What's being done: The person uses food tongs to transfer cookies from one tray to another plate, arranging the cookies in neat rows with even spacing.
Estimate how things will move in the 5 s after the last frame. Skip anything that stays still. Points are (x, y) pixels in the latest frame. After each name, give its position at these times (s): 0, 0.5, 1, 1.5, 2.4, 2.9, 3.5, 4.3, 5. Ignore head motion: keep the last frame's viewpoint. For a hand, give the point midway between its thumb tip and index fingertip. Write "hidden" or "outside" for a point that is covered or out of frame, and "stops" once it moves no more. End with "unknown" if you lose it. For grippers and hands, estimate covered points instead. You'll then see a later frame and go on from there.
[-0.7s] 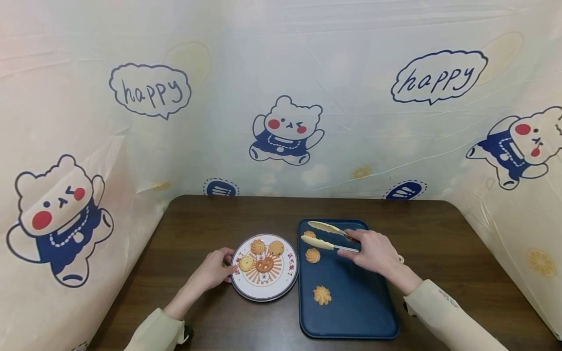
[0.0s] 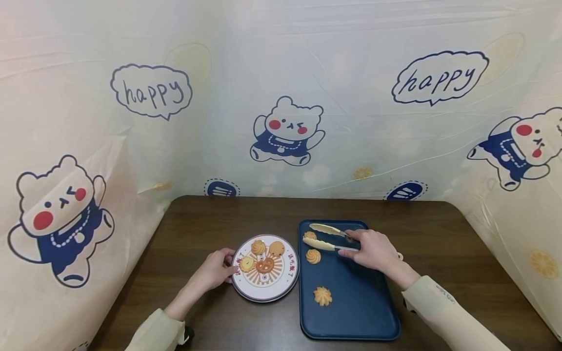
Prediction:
yellow-tipped metal food tongs: (340, 241) (339, 241) (339, 242) (339, 240) (325, 252) (318, 263) (317, 263) (317, 264) (333, 255)
small round golden butter cookie: (310, 236) (310, 236) (310, 237) (310, 234) (292, 248) (287, 262) stops
right hand: (335, 242) (334, 243) (334, 243) (334, 242) (320, 254) (313, 265) (312, 264) (312, 265) (329, 257)

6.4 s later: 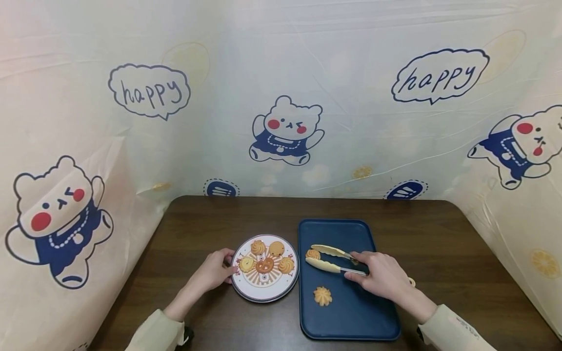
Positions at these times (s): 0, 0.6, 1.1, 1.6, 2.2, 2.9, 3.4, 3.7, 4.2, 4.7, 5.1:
yellow-tipped metal food tongs: (344, 263) (335, 258) (310, 265) (296, 274) (287, 282) (286, 281) (291, 274) (309, 272) (344, 285) (357, 299) (358, 302)
round swirled butter cookie: (313, 254) (302, 251) (276, 261) (262, 274) (253, 283) stops
right hand: (340, 265) (329, 262) (306, 268) (290, 276) (281, 283) (280, 283) (287, 276) (305, 275) (339, 288) (355, 302) (355, 306)

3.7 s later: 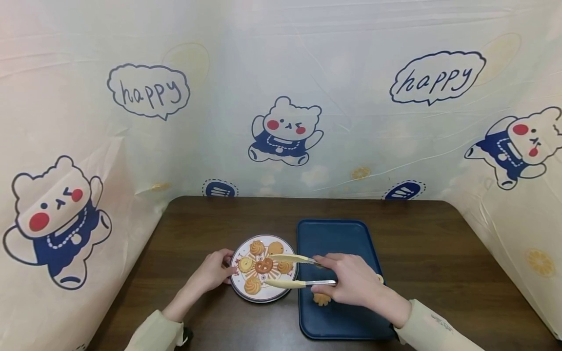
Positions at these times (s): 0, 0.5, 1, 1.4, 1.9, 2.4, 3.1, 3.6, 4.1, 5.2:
yellow-tipped metal food tongs: (308, 272) (343, 284) (356, 299) (357, 301) (357, 301) (355, 297) (335, 281) (314, 278) (307, 279) (304, 277)
flower-shaped ridged butter cookie: (321, 298) (321, 298) (321, 298) (322, 295) (322, 295) (320, 291) (299, 280) (281, 278) (276, 281) (273, 282)
right hand: (304, 275) (338, 288) (354, 302) (354, 306) (354, 305) (352, 301) (329, 284) (309, 279) (302, 279) (298, 279)

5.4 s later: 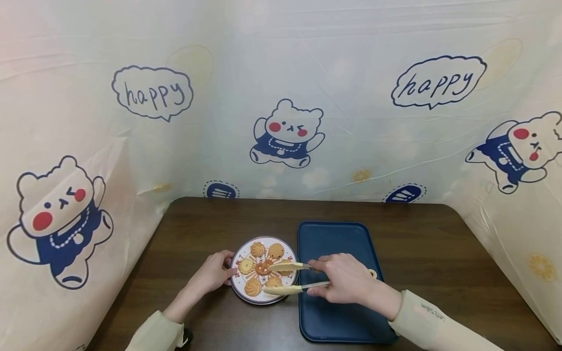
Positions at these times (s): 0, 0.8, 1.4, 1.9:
yellow-tipped metal food tongs: (304, 278) (340, 246) (384, 246) hidden
right hand: (300, 278) (338, 251) (380, 251) unknown

